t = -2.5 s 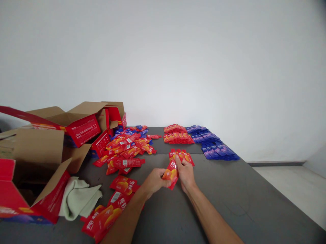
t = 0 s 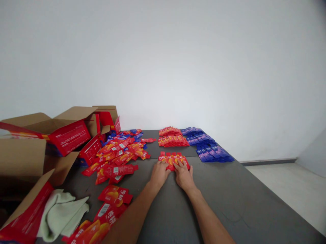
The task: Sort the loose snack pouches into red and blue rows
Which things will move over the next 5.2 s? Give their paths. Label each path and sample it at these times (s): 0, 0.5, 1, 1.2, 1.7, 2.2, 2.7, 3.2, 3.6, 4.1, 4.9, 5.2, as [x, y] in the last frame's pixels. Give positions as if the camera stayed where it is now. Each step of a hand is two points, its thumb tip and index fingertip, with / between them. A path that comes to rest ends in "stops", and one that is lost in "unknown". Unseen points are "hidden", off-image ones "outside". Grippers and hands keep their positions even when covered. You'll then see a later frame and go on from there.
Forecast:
red snack pouch: [123, 170] [123, 170] [122, 171] [131, 172] [151, 178] [156, 188] [154, 172] [153, 166] [158, 162] [159, 162] [155, 163] [155, 163]
left hand: [169, 170]/[170, 167] [162, 171]/[160, 163] [132, 175]/[134, 167] [136, 174]/[141, 169] [153, 169]/[154, 170] [155, 170]/[153, 178] [157, 175]/[156, 171] [154, 173]/[150, 168] [159, 167]/[155, 159] [160, 169]/[161, 163] [149, 164]/[150, 156] [145, 164]/[147, 156]
right hand: [178, 171]/[173, 164] [171, 171]/[166, 163] [161, 177]/[156, 170] [161, 177]/[156, 172] [158, 171]/[155, 170] [158, 171]/[158, 176] [158, 171]/[159, 173] [163, 170]/[163, 167] [168, 172]/[167, 164] [167, 173]/[167, 164] [161, 174]/[160, 164] [162, 174]/[160, 165]

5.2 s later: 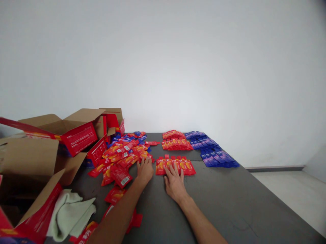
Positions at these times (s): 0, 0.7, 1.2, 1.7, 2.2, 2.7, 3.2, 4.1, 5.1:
red snack pouch: [146, 159] [144, 174] [149, 181] [152, 184] [157, 196] [155, 191] [154, 188] [181, 162] [188, 164]
left hand: [150, 167]/[151, 159] [149, 177]/[151, 174] [157, 179]/[153, 180] [152, 181]/[154, 177] [158, 174]/[157, 181] [155, 170]/[154, 177] [151, 169]/[151, 175] [183, 168]/[181, 162] [187, 174]/[186, 166]
right hand: [167, 178]/[165, 168] [167, 180]/[163, 173] [164, 182]/[159, 177] [162, 177]/[160, 177] [162, 175]/[162, 182] [162, 178]/[163, 184] [159, 183]/[161, 189] unknown

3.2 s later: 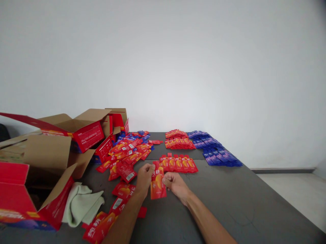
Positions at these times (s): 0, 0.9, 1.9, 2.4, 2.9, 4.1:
red snack pouch: [158, 182] [184, 160] [190, 162] stops
red snack pouch: [126, 173] [126, 173] [126, 173] [126, 173] [127, 173] [164, 169]
left hand: [155, 165]/[154, 171] [185, 166]/[184, 159] [190, 171]/[189, 164] [166, 176]/[164, 167] [147, 176]/[140, 173] [160, 172]/[158, 159]

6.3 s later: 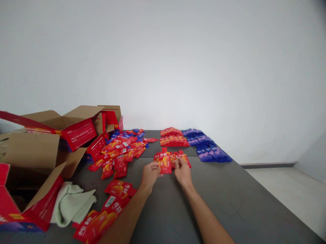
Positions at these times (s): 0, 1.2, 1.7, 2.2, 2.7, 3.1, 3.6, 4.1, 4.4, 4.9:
red snack pouch: [165, 163] [179, 159] [177, 159] hidden hidden hidden hidden hidden hidden hidden
red snack pouch: [103, 224] [103, 224] [103, 224] [103, 224] [107, 219] [116, 208] [130, 193] [139, 189] [150, 187] [154, 191]
left hand: [162, 168]/[161, 164] [176, 165]/[176, 163] [162, 171]/[161, 163] [135, 183]/[135, 175] [122, 207]/[124, 193] [129, 191]/[132, 182] [129, 179]/[132, 176] [143, 174]/[147, 177] [151, 171]/[152, 173] [153, 171]/[152, 174]
right hand: [177, 162]/[175, 158] [182, 168]/[182, 159] [172, 170]/[172, 158] [141, 185]/[140, 173] [126, 215]/[123, 197] [136, 200]/[132, 183] [141, 184]/[137, 173] [150, 177]/[142, 176] [157, 173]/[153, 168] [153, 172]/[153, 177]

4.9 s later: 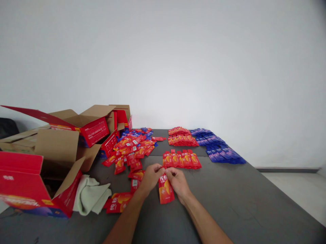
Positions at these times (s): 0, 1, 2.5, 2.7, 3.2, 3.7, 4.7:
red snack pouch: [166, 188] [164, 184] [167, 171] [164, 168] [171, 161] [179, 159] [179, 159]
red snack pouch: [137, 175] [137, 175] [137, 175] [137, 175] [137, 175] [137, 175] [143, 177]
left hand: [165, 169]/[164, 172] [160, 163]/[157, 171] [167, 170]/[166, 170] [164, 167]/[162, 166] [167, 168]/[167, 161] [162, 169]/[161, 162] [152, 180]/[157, 172]
right hand: [165, 170]/[164, 175] [167, 169]/[168, 178] [172, 167]/[173, 166] [164, 176]/[168, 167] [171, 170]/[176, 161] [179, 164]/[184, 158] [169, 171]/[168, 165]

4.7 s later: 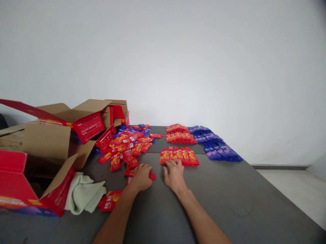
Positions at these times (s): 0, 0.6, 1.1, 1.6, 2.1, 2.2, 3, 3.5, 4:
red snack pouch: [140, 174] [152, 170] [153, 172] [160, 168] [153, 163] [153, 162] [158, 159] [171, 156] [171, 156]
left hand: [149, 178]/[154, 169] [158, 169]/[158, 163] [152, 158]/[152, 159] [156, 162]/[154, 161] [155, 161]/[155, 159] [154, 160]/[155, 158] [160, 164]/[161, 165] [160, 166]/[160, 162] [154, 173]/[157, 167]
right hand: [167, 168]/[165, 162] [156, 178]/[154, 169] [157, 170]/[157, 175] [164, 164]/[164, 172] [161, 168]/[161, 166] [161, 168]/[161, 171] [161, 170]/[162, 161] [169, 161]/[174, 156] [167, 163]/[173, 158]

